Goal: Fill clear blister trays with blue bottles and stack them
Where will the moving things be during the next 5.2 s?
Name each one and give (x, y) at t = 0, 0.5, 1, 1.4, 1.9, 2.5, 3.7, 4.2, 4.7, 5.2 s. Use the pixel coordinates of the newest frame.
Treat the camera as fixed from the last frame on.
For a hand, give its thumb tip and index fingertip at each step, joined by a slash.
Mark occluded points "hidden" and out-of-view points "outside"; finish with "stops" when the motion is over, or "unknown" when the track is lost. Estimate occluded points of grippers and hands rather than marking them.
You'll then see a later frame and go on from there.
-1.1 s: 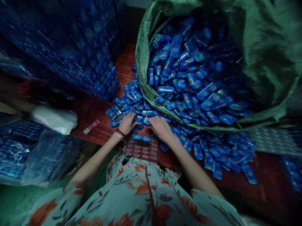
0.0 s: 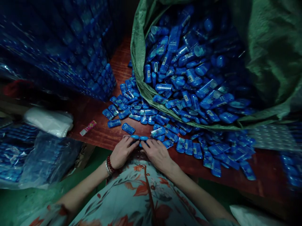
clear blister tray: (139, 149) (139, 149) (139, 149) (139, 146) (138, 142) (137, 143) (131, 140) (133, 138) (137, 139) (137, 137)
small blue bottle: (135, 142) (129, 131) stops
small blue bottle: (142, 144) (139, 131) stops
small blue bottle: (128, 129) (128, 128) (123, 146) (125, 149) (133, 136) (132, 140) (130, 134) stops
small blue bottle: hidden (158, 136) (148, 150) (143, 149) (142, 142) (141, 142) (138, 135) stops
small blue bottle: (114, 123) (114, 123) (114, 123) (114, 123) (114, 123) (114, 123) (111, 131) (126, 139) (131, 143) (133, 140)
small blue bottle: hidden hidden hidden hidden hidden hidden (157, 138) (137, 143) (142, 143) (141, 141)
left hand: (136, 148)/(141, 143) (131, 128)/(125, 125) (119, 151)/(123, 143) (122, 154)/(127, 146) (128, 145)/(135, 137) (129, 147)/(135, 142) (109, 135)/(109, 131) (122, 144)/(127, 137) (127, 148)/(132, 141) (134, 146)/(138, 141)
right hand: (143, 148)/(142, 143) (163, 136)/(159, 132) (153, 154)/(148, 148) (152, 152)/(146, 147) (149, 150)/(144, 144) (148, 146)/(142, 141) (161, 140)/(161, 137) (141, 148)/(137, 142) (146, 146)/(139, 142) (147, 148)/(141, 139)

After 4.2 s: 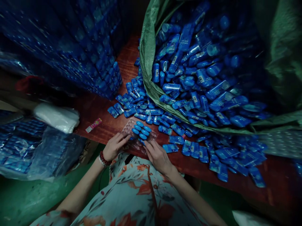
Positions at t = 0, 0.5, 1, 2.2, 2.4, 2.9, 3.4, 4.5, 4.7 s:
small blue bottle: (131, 137) (136, 141) (138, 139) (135, 137) stops
small blue bottle: (170, 148) (170, 148) (170, 148) (155, 147) (160, 143) (166, 149) (147, 148) (142, 141) (143, 142)
small blue bottle: hidden hidden hidden (131, 143) (134, 143) (135, 143) (135, 146) (128, 142) (135, 150)
left hand: (127, 142)/(133, 135) (132, 147)/(137, 140) (138, 145)/(143, 140) (126, 147)/(131, 140) (131, 148)/(137, 142) (131, 150)/(138, 145) (130, 152)/(135, 148) (124, 145)/(125, 141) (129, 150)/(129, 147)
right hand: (146, 147)/(142, 142) (151, 146)/(144, 142) (152, 148)/(146, 138) (157, 146)/(157, 139) (161, 146)/(158, 138) (166, 150)/(167, 146) (154, 152)/(149, 146) (143, 150)/(142, 138) (143, 154)/(144, 152)

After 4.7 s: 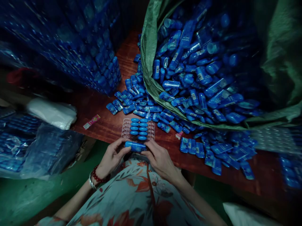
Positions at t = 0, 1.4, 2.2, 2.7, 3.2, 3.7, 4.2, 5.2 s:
small blue bottle: hidden hidden hidden (126, 110) (124, 138) (126, 146) (132, 144) (136, 135)
small blue bottle: hidden hidden hidden (148, 144) (159, 143) (166, 142) stops
left hand: (130, 146)/(130, 143) (124, 134)/(123, 133) (136, 112)/(140, 110) (127, 114)/(126, 110) (124, 138)/(120, 134) (129, 144)/(128, 140) (126, 149)/(131, 141) (134, 138)/(135, 129)
right hand: (144, 150)/(144, 148) (199, 187)/(198, 188) (165, 133)/(161, 128) (153, 146)/(153, 140) (161, 141)/(163, 138) (157, 150)/(157, 140) (141, 150)/(137, 144) (173, 146)/(166, 137)

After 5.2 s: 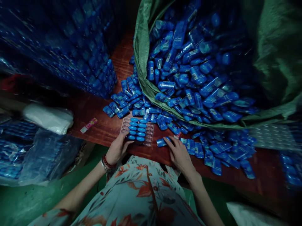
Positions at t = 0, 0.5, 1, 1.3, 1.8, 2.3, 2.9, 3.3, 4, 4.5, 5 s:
small blue bottle: (163, 142) (163, 139) (162, 138) (161, 137) (163, 137) (143, 147) stops
small blue bottle: hidden hidden (138, 113) (138, 113) (133, 114) (119, 148) (132, 146) stops
small blue bottle: hidden hidden hidden hidden hidden hidden hidden hidden hidden (148, 109) (133, 112)
left hand: (131, 141)/(132, 131) (122, 116)/(121, 114) (122, 116)/(119, 111) (136, 112)/(140, 112) (131, 114)/(132, 111) (116, 151)/(116, 144) (132, 153)/(137, 147) (133, 152)/(138, 147) (134, 127)/(140, 123) (143, 120)/(149, 114) (129, 113)/(132, 109)
right hand: (170, 147)/(163, 138) (165, 141)/(166, 138) (165, 140)/(167, 136) (164, 139)/(166, 136) (166, 141)/(167, 137) (151, 151)/(143, 145) (143, 151)/(139, 149) (143, 151)/(138, 145) (159, 123)/(152, 118) (157, 120)/(151, 113) (158, 127)/(155, 124)

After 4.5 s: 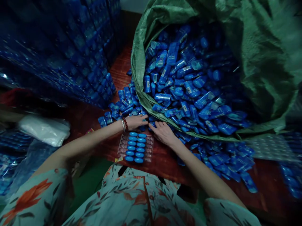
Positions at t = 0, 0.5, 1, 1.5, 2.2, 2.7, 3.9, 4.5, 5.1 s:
small blue bottle: (145, 119) (129, 122) (120, 136) (121, 136) (117, 137) stops
small blue bottle: hidden (152, 136) (148, 139) (147, 138) (145, 141) stops
small blue bottle: (114, 129) (114, 129) (114, 129) (114, 129) (117, 131) (117, 142) stops
small blue bottle: hidden hidden hidden hidden (161, 134) (158, 131) (145, 146) stops
small blue bottle: hidden hidden hidden hidden (94, 122) (94, 122) (94, 121) (108, 148) (120, 147)
small blue bottle: hidden hidden hidden hidden (157, 138) (157, 138) (156, 139) (166, 149) (147, 150)
left hand: (141, 131)/(147, 125) (127, 125)/(130, 120) (116, 138)/(123, 133) (123, 136)/(127, 134) (114, 133)/(111, 134) (114, 144)/(118, 141) (101, 121)/(99, 117) (109, 147)/(107, 143) (122, 150)/(127, 148)
right hand: (154, 130)/(149, 123) (155, 139)/(152, 135) (155, 140)/(149, 138) (153, 140)/(149, 135) (164, 136)/(165, 133) (164, 134)/(162, 126) (162, 144)/(161, 136) (168, 150)/(170, 146) (155, 152)/(149, 151)

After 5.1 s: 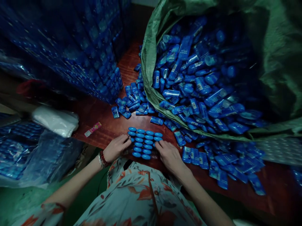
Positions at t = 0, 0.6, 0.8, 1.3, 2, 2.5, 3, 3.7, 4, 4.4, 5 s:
small blue bottle: (115, 112) (114, 112) (116, 111) (119, 145) (128, 144) (126, 137) stops
small blue bottle: (157, 121) (157, 120) (155, 120) (176, 151) (156, 149) (151, 146) stops
small blue bottle: hidden hidden hidden (126, 114) (126, 114) (126, 114) (125, 119) (119, 142) (124, 144) (124, 145) (123, 142)
small blue bottle: hidden hidden hidden hidden (182, 141) (182, 141) (179, 140) (157, 153) (152, 151) (150, 150) (151, 148)
left hand: (129, 144)/(134, 142) (118, 115)/(115, 111) (121, 113)/(115, 108) (116, 146)/(115, 141) (126, 148)/(133, 144) (119, 121)/(121, 124) (126, 123)/(125, 118) (117, 144)/(118, 140) (119, 147)/(125, 141) (119, 146)/(125, 141) (121, 145)/(120, 136)
right hand: (161, 148)/(155, 146) (164, 129)/(158, 123) (161, 123)/(153, 116) (176, 153)/(177, 149) (163, 153)/(155, 149) (156, 150)/(154, 142) (178, 142)/(181, 136) (163, 158)/(159, 152) (160, 156)/(153, 150) (153, 153)/(149, 152) (171, 140)/(169, 136)

